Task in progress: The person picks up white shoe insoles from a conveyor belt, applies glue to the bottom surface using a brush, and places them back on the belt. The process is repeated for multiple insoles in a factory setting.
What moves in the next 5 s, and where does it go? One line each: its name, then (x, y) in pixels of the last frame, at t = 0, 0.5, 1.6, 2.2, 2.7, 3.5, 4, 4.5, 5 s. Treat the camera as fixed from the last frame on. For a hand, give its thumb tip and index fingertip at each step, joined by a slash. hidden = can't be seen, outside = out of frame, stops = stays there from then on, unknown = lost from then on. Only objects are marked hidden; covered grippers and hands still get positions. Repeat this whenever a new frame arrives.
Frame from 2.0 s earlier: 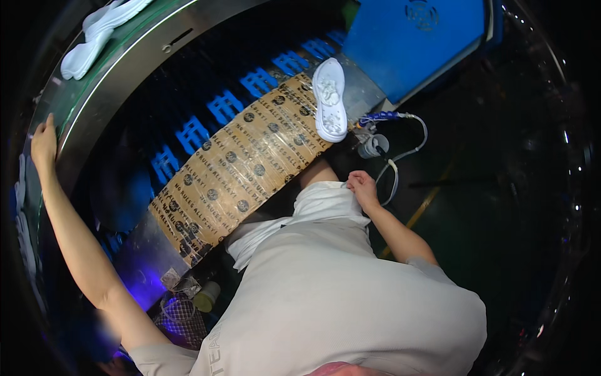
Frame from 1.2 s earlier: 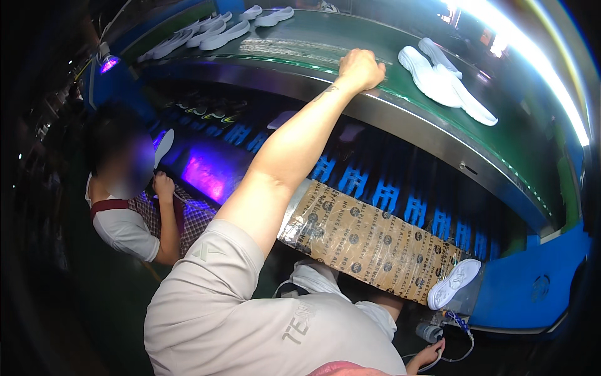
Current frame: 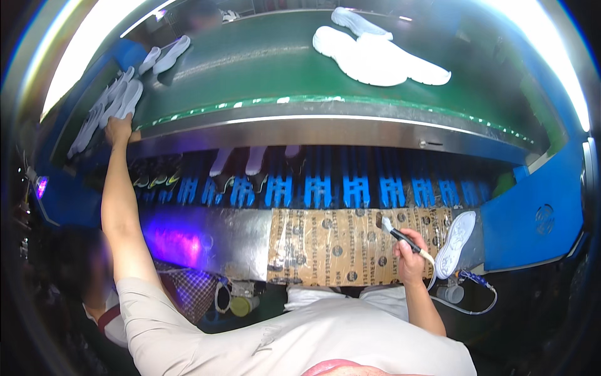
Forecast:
glue brush with hose: (406, 240) (408, 242) (379, 250) (374, 258) (376, 269) (380, 276) (388, 281) (400, 277) (411, 261)
white shoe sole: (129, 100) (236, 112) (356, 268) (349, 252) (339, 234) (366, 234) (360, 252) (346, 254) (334, 251)
left hand: (128, 114)/(115, 119) (159, 177)/(174, 157) (323, 237)/(357, 233) (311, 220)/(349, 216) (299, 197)/(342, 195) (375, 190)/(376, 199) (390, 218)/(373, 224) (377, 227)/(359, 227) (361, 224)/(345, 230)
right hand: (401, 241)/(402, 230) (406, 244)/(405, 231) (372, 254)/(367, 241) (363, 263)/(362, 250) (364, 282)/(357, 267) (371, 288)/(363, 275) (377, 294)/(370, 282) (388, 285)/(383, 275) (398, 272)/(393, 259)

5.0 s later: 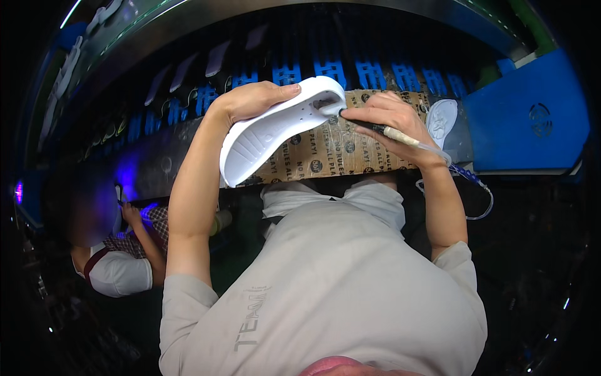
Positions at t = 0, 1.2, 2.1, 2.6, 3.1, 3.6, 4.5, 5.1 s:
glue brush with hose: (368, 124) (317, 169) (340, 123) (361, 125) (362, 129) (357, 145) (358, 131) (360, 127)
white shoe sole: (280, 127) (303, 123) (281, 124) outside outside outside outside hidden
white shoe sole: hidden hidden hidden (123, 3) (123, 3) (117, 9) (129, 16) (285, 158)
left hand: (301, 89)/(292, 105) (331, 88)/(319, 102) (267, 89)/(295, 91) outside outside (110, 27)/(98, 26) (92, 46)/(93, 44) (256, 124)/(291, 119)
right hand: (355, 139)/(343, 121) (307, 181)/(293, 169) (334, 133)/(328, 116) (357, 126)/(358, 115) (358, 131)/(359, 119) (353, 147)/(355, 135) (350, 131)/(351, 117) (353, 128)/(353, 118)

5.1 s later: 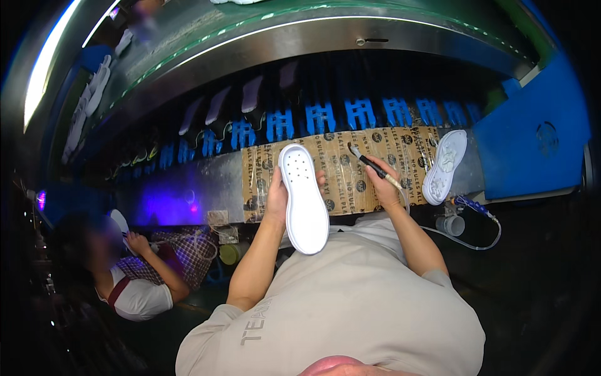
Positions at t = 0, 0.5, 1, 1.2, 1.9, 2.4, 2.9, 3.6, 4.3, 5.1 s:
glue brush with hose: (374, 166) (339, 151) (323, 175) (320, 188) (323, 194) (328, 191) (336, 185) (360, 176) (345, 162) (382, 160)
white shoe sole: (303, 198) (318, 184) (304, 177) (299, 171) (271, 130) (312, 141) (307, 158) (287, 168) (299, 164) (300, 183)
left hand: (276, 165)/(309, 161) (284, 154)/(319, 147) (271, 149)/(305, 140) (265, 145)/(301, 134) (226, 108)/(280, 95) (310, 92)/(326, 108) (336, 120)/(327, 136) (315, 130)/(308, 144) (295, 121)/(314, 129) (278, 187)/(311, 178)
right hand: (367, 168)/(367, 158) (325, 154)/(322, 142) (313, 182)/(307, 167) (310, 196)/(302, 182) (314, 215)/(303, 202) (318, 212)/(304, 198) (328, 206)/(314, 192) (349, 193)/(335, 179) (330, 169)/(328, 153) (374, 161)/(374, 150)

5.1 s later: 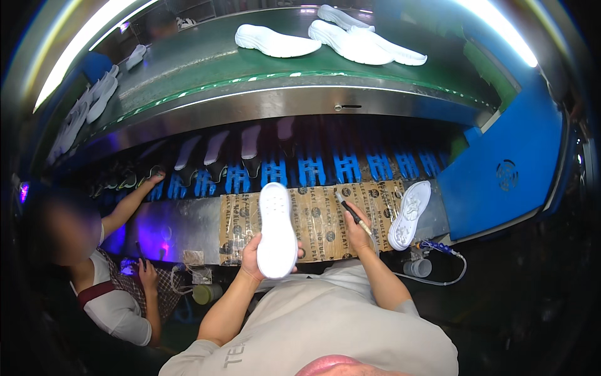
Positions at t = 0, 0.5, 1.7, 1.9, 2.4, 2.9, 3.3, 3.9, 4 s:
glue brush with hose: (352, 212) (350, 214) (348, 217) (346, 216) (339, 209) (290, 220) (290, 233) (296, 236) (295, 254)
white shoe sole: (277, 230) outside (276, 12) stops
white shoe sole: (102, 99) (102, 99) (108, 103) (120, 111) (256, 248) (282, 241) (270, 225) (245, 195) (250, 191)
left hand: (259, 231)/(288, 225) (289, 28)/(309, 37) (109, 119)/(95, 122) (109, 129)/(97, 133) (224, 217)/(253, 207) (253, 215)/(282, 209) (240, 200)/(272, 193) (214, 163)/(256, 156) (221, 153)/(266, 152)
right hand: (345, 213)/(346, 204) (343, 214)/(344, 205) (342, 217)/(343, 208) (340, 216)/(341, 207) (340, 209)/(336, 203) (281, 223)/(277, 212) (282, 243)/(272, 232) (285, 254)/(276, 242) (286, 267)/(274, 256)

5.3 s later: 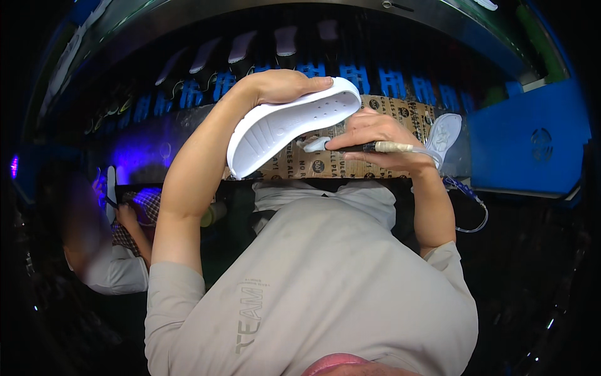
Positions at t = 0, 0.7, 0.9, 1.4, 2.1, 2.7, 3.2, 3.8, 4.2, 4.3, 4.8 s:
glue brush with hose: (355, 146) (360, 129) (364, 103) (395, 121) (361, 131) (354, 152) (346, 150) (343, 137) (352, 128) (358, 126) (324, 111)
white shoe sole: (289, 122) (274, 122) (285, 117) (291, 58) outside outside outside outside outside outside hidden
white shoe sole: hidden hidden hidden hidden hidden outside outside outside (248, 120) (273, 155) (294, 140)
left hand: (332, 83)/(316, 98) (312, 83)/(296, 101) (301, 67)/(307, 85) outside/(316, 6) outside outside outside (108, 23)/(103, 25) (189, 98)/(222, 79) (226, 116)/(262, 104) (259, 112)/(296, 104)
right hand: (343, 156)/(330, 140) (351, 138)/(341, 124) (348, 114)/(345, 97) (381, 126)/(384, 105) (355, 133)/(356, 122) (345, 153)/(347, 141) (338, 156)/(339, 138) (337, 140)/(338, 126) (344, 130)/(343, 121) (349, 126)/(347, 119) (312, 117)/(308, 103)

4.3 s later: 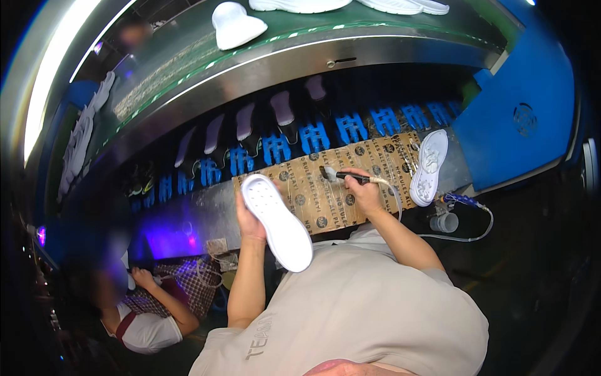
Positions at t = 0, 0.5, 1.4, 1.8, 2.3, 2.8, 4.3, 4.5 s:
glue brush with hose: (352, 177) (316, 174) (304, 195) (310, 236) (313, 225) (320, 215) (321, 209) (318, 222)
white shoe sole: (276, 223) (293, 206) (269, 195) (250, 184) (259, 175) (277, 191) (264, 200) (269, 196)
left hand: (236, 191)/(264, 176) (263, 184)/(294, 170) (237, 171)/(272, 153) (215, 158)/(256, 139) (251, 119)/(293, 121) (319, 138)/(312, 156) (297, 155)/(293, 172) (307, 155)/(301, 171)
right hand: (345, 179)/(342, 172) (306, 181)/(301, 170) (294, 209)/(283, 199) (306, 244)/(291, 237) (309, 239)/(294, 229) (319, 225)/(301, 218) (316, 223)/(300, 214) (309, 229)/(293, 222)

